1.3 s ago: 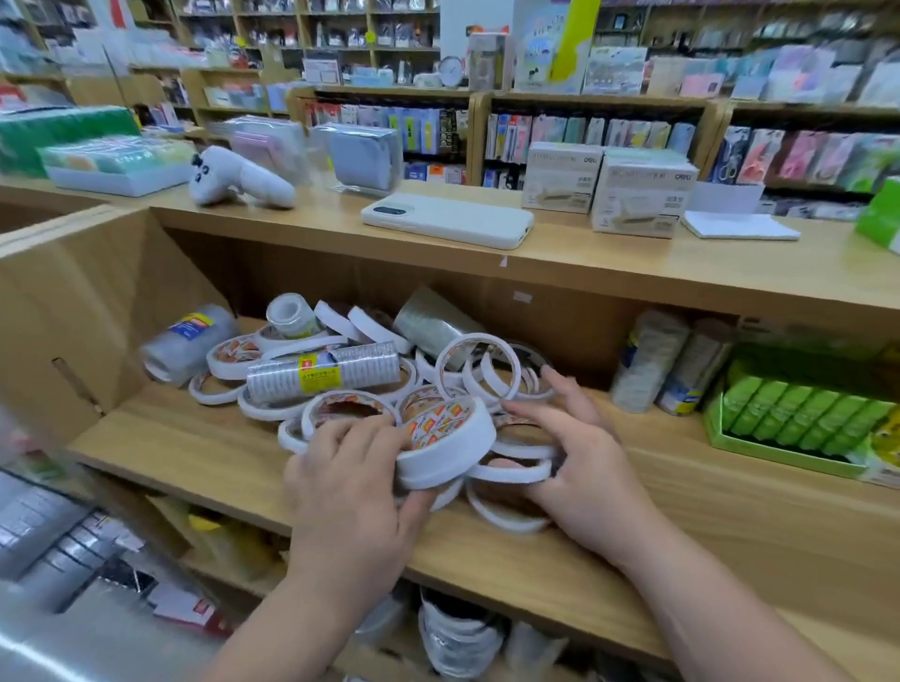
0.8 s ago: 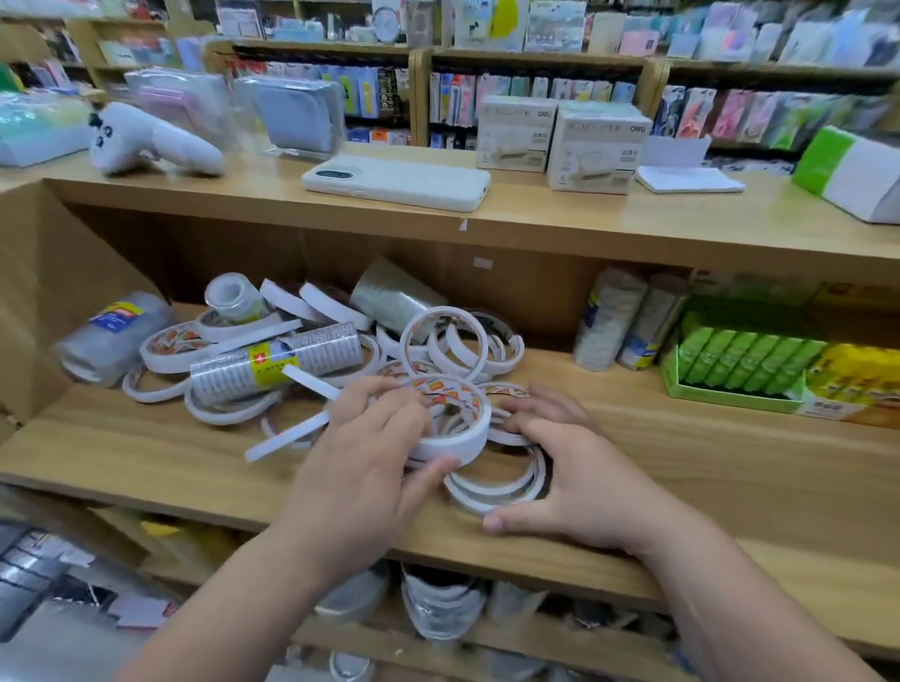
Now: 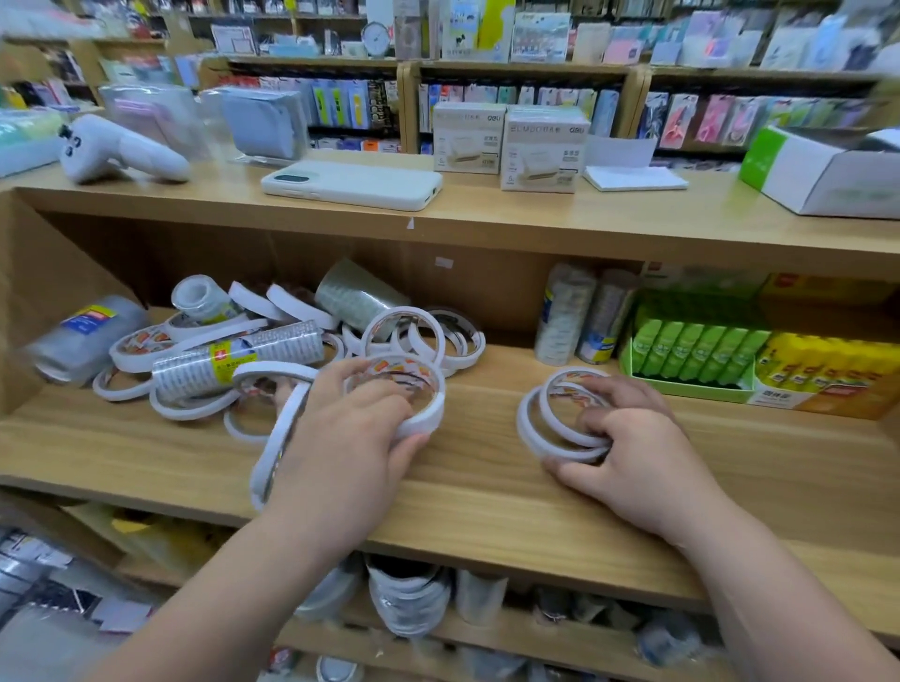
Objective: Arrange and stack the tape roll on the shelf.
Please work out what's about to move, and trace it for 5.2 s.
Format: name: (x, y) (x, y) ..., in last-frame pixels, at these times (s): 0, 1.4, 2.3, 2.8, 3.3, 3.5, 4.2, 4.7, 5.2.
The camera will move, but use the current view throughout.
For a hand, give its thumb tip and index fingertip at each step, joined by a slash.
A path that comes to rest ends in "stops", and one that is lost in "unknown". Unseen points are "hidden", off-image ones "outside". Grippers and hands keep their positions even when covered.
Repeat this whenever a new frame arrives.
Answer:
bunch of white tape rolls: (565, 418) (607, 446) (630, 481) (620, 463) (632, 445) (632, 445) (603, 453) (605, 452) (605, 441)
wide white tape roll: (398, 402) (458, 427) (458, 427) (476, 426) (519, 405) (551, 403) (505, 418) (489, 416) (489, 416)
white tape roll: (398, 388) (459, 416) (459, 416) (480, 417) (541, 416) (577, 408) (603, 426) (604, 434) (615, 428)
bunch of thin white tape rolls: (278, 422) (331, 443) stops
left hand: (424, 440)/(409, 433) (509, 475)/(487, 480) (626, 540)/(591, 417) (537, 455)/(506, 403) (538, 428)/(526, 435) (578, 426)/(577, 429) (561, 455)/(534, 385) (593, 480)/(558, 381) (361, 428)/(289, 373)
right hand: (543, 469)/(581, 461) (591, 499)/(586, 385) (650, 554)/(649, 421) (607, 519)/(620, 401) (579, 493)/(612, 346) (549, 467)/(584, 345) (585, 484)/(586, 361) (583, 497)/(598, 369) (444, 436)/(462, 374)

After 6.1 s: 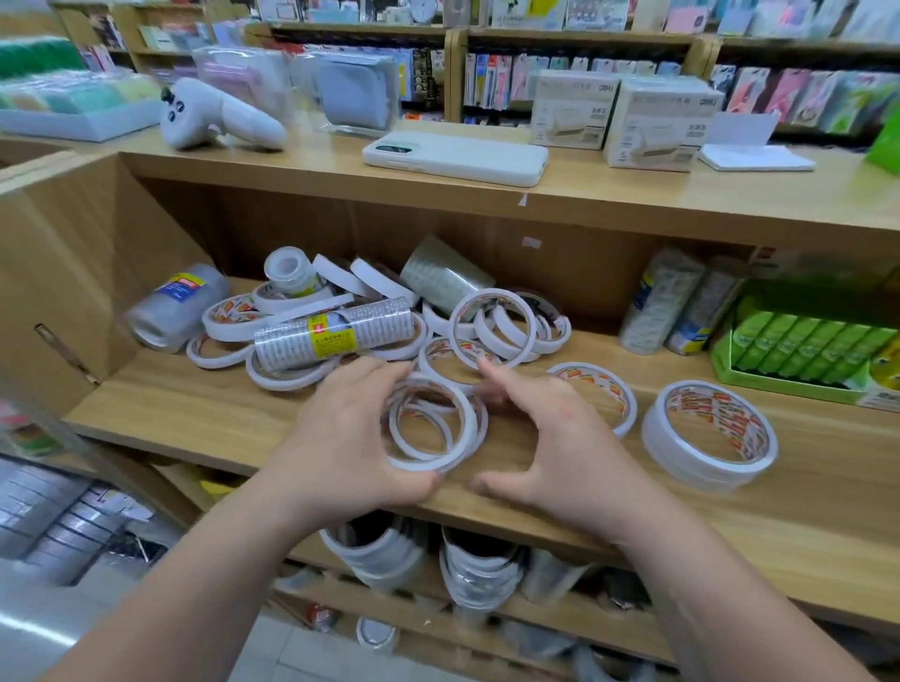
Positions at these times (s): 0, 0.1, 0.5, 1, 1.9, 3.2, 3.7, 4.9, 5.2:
bunch of thin white tape rolls: (432, 423) (402, 415) (400, 427) (378, 446) (373, 441) (562, 397) (539, 416) (553, 394) (607, 388)
pair of thin white tape rolls: (492, 329) (492, 329) (480, 331) (452, 365) (489, 330) (725, 414) (753, 394) (744, 389) (719, 406)
left hand: (445, 482)/(415, 358) (422, 459)/(383, 344) (429, 460)/(370, 359) (405, 493)/(362, 368) (389, 514)/(373, 372) (581, 449)/(528, 336) (554, 470)/(508, 357) (572, 458)/(542, 330) (633, 454)/(587, 321)
right hand: (472, 480)/(476, 355) (482, 421)/(488, 347) (464, 361)/(496, 275) (432, 405)/(431, 319) (463, 386)/(484, 286) (684, 466)/(676, 356) (727, 454)/(724, 330) (722, 449)/(711, 322) (698, 463)/(690, 338)

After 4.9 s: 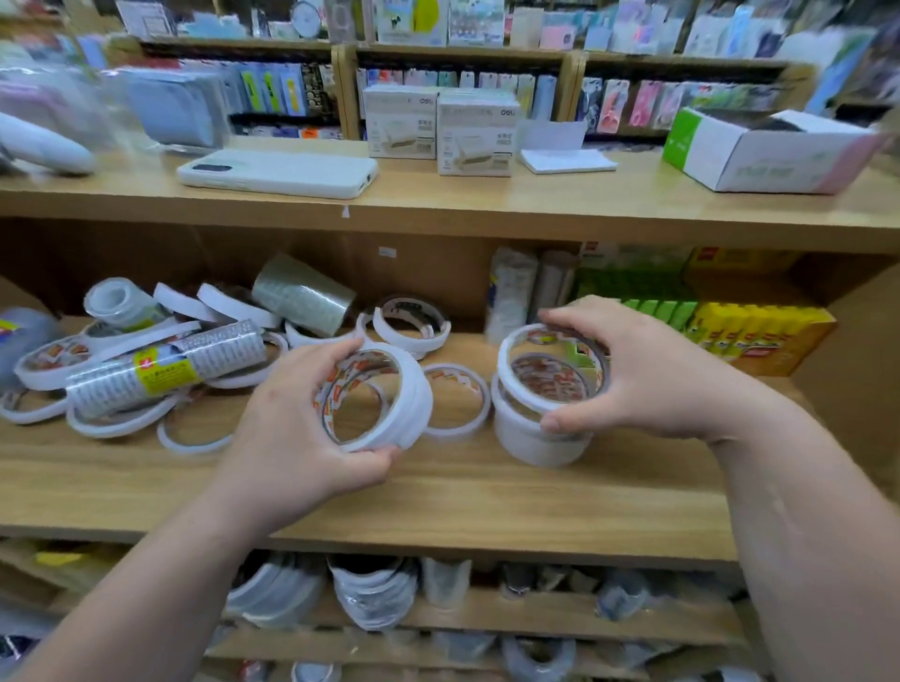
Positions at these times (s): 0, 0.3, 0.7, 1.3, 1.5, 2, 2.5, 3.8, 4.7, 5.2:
bunch of white tape rolls: (541, 427) (541, 427) (541, 427) (541, 427) (541, 427) (559, 439) (576, 451) (580, 432) stops
bunch of thin white tape rolls: (374, 399) (423, 387) (469, 369) (573, 375) (575, 376) (569, 375) (585, 380) stops
pair of thin white tape rolls: (553, 370) (543, 388) (554, 388) (569, 413) (569, 413) (564, 411) (580, 419) (583, 406) stops
thin white tape roll: hidden hidden hidden (334, 414) (334, 414) (334, 414) (334, 414) (334, 414) (222, 446) (218, 442)
left hand: (398, 460)/(374, 337) (454, 446)/(415, 323) (508, 422)/(454, 306) (604, 427)/(558, 317) (577, 339)/(524, 293) (499, 347)/(537, 338) (527, 352)/(551, 349) (424, 348)/(422, 323) (226, 487)/(203, 424) (182, 444)/(197, 441)
right hand: (539, 428)/(533, 311) (531, 444)/(523, 328) (539, 457)/(539, 333) (598, 433)/(598, 347) (687, 339)/(600, 329) (644, 330)/(581, 326) (626, 346)/(580, 344) (641, 350)/(624, 330) (378, 354)/(395, 322) (264, 418)/(253, 396)

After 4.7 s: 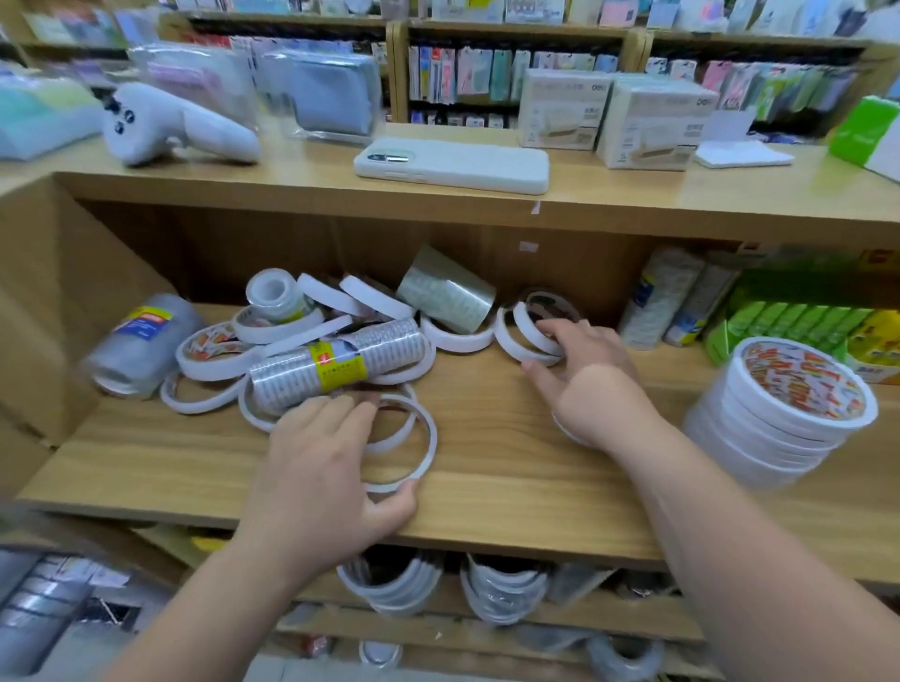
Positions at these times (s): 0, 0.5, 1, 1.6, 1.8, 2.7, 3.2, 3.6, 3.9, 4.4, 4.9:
wrapped tube of small tape rolls with yellow label: (337, 364) (337, 364) (337, 364) (459, 349) (512, 344) (510, 377) (523, 376) (595, 379) (606, 389) (665, 401) (741, 380)
thin white tape roll: (384, 443) (387, 440) (362, 449) (371, 445) (371, 423) (370, 420) (398, 430) (432, 428) (470, 460) (568, 480) (568, 480)
thin white tape roll: (368, 416) (368, 416) (368, 416) (368, 416) (368, 416) (368, 416) (419, 422) (432, 433) (468, 466) (565, 490) (565, 490)
left hand: (405, 487)/(362, 420) (365, 443)/(361, 437) (332, 432)/(341, 426) (378, 484)/(350, 428) (403, 455)/(375, 404) (415, 448)/(369, 388) (440, 476)/(409, 378) (468, 476)/(450, 368) (518, 514)/(468, 391) (596, 360)/(601, 362) (744, 359)/(704, 315)
right hand: (530, 353)/(539, 320) (436, 418)/(417, 394) (437, 372)/(450, 361) (516, 357)/(527, 321) (572, 357)/(585, 329) (560, 380)/(579, 359) (577, 380)/(592, 361) (659, 387)/(673, 372) (673, 392)/(683, 372) (721, 428)/(729, 402) (711, 385)/(726, 331)

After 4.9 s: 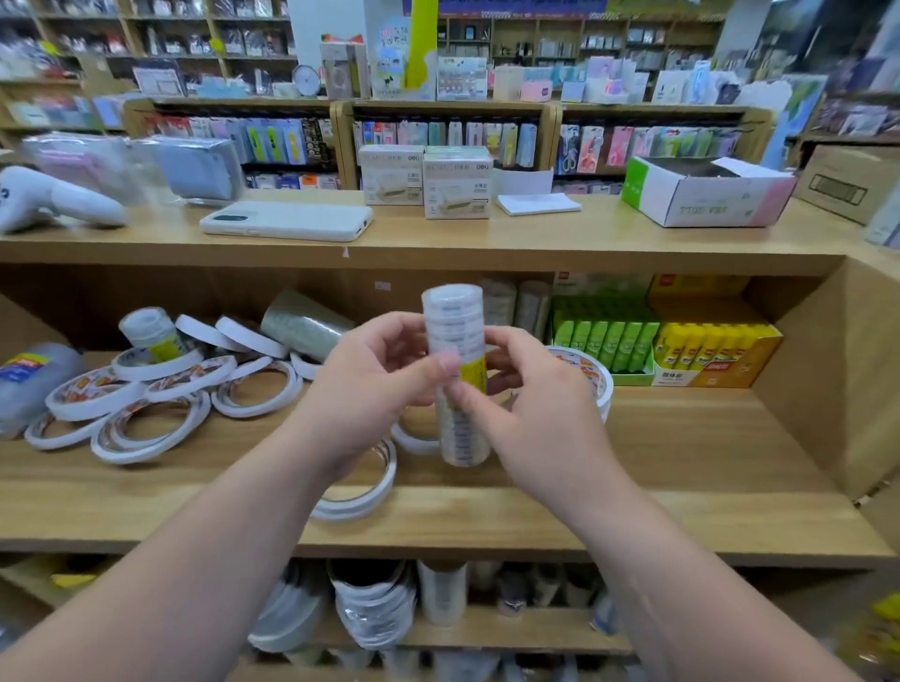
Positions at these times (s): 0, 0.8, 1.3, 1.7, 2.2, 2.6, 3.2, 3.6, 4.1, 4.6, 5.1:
wrapped tube of small tape rolls with yellow label: (458, 374) (503, 341) (503, 333) stops
bunch of white tape rolls: (551, 442) (551, 442) (551, 442) (551, 442) (551, 442) (551, 442) (556, 455) (560, 465) (562, 467) (564, 468) (552, 445)
bunch of thin white tape rolls: (578, 380) (578, 380) (578, 380) (578, 380) (578, 380) (578, 380) (564, 399) (564, 408) (566, 410) (570, 412) (564, 396)
pair of thin white tape rolls: (556, 415) (556, 415) (556, 415) (556, 415) (556, 415) (556, 415) (559, 428) (562, 437) (564, 439) (568, 440) (558, 420)
thin white tape roll: (349, 475) (349, 475) (349, 475) (348, 466) (349, 474) (477, 368) (574, 365) stops
thin white tape roll: (349, 485) (349, 485) (349, 485) (348, 476) (348, 483) (482, 376) (577, 378) (573, 387) (571, 390) (574, 391) (568, 382)
left hand: (457, 358)/(452, 327) (516, 336)/(501, 308) (468, 341)/(447, 309) (373, 524)/(361, 404) (356, 527)/(362, 413) (498, 428)/(466, 319) (558, 353)/(534, 324) (502, 363)/(542, 358) (505, 354)/(558, 366) (523, 359)/(549, 360) (422, 367)/(427, 355)
right hand: (444, 381)/(462, 338) (546, 412)/(565, 413) (517, 425)/(536, 396) (405, 491)/(403, 466) (397, 482)/(388, 452) (639, 361)/(625, 333) (623, 334)/(582, 326) (635, 356)/(581, 341) (639, 357)/(570, 367) (616, 367)/(565, 369) (632, 378)/(619, 338)

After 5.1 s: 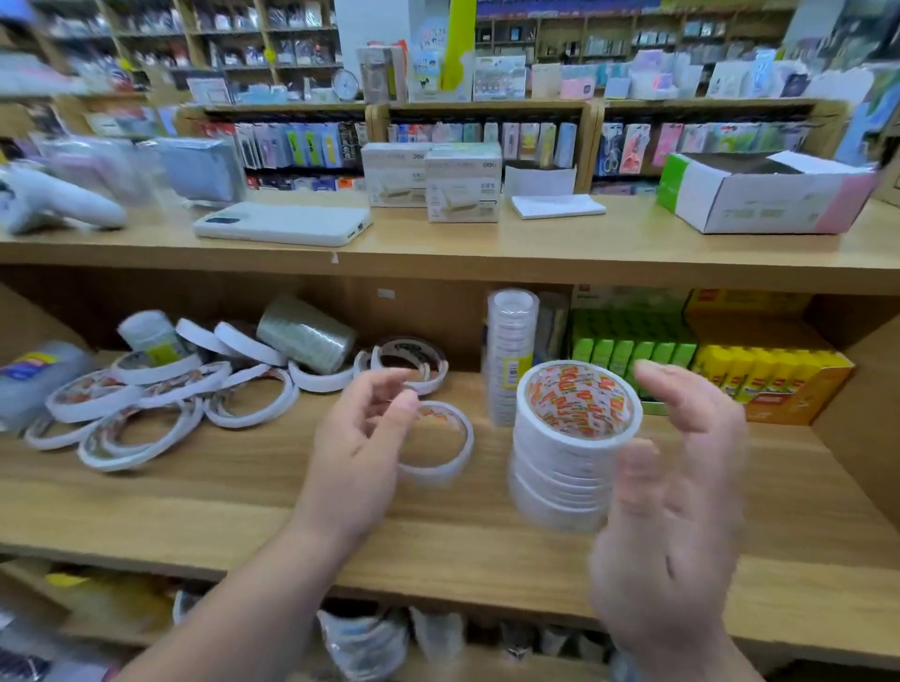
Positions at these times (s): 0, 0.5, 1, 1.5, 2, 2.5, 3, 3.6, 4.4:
greenish clear tape pack: (305, 335) (305, 335) (305, 335) (305, 335) (305, 335) (305, 335) (305, 335) (305, 335) (354, 340)
wide white tape roll: (429, 443) (429, 443) (395, 438) (335, 492) (367, 483) (306, 445) (260, 451) stops
pair of white tape rolls with dark printed core: (405, 366) (405, 366) (362, 391) (286, 460) (274, 470) (270, 464) (257, 475) (257, 475) (255, 467)
left hand: (407, 389)/(417, 374) (231, 426)/(217, 401) (199, 438)/(220, 405) (270, 512)/(307, 381) (271, 527)/(298, 390) (273, 526)/(292, 381) (252, 526)/(263, 389) (247, 531)/(269, 388) (259, 526)/(268, 380)
right hand: (638, 431)/(630, 373) (351, 408)/(392, 358) (338, 423)/(366, 417) (281, 512)/(293, 425) (304, 542)/(377, 425) (273, 503)/(319, 380) (235, 534)/(273, 392) (263, 520)/(328, 397) (341, 349)/(397, 319)

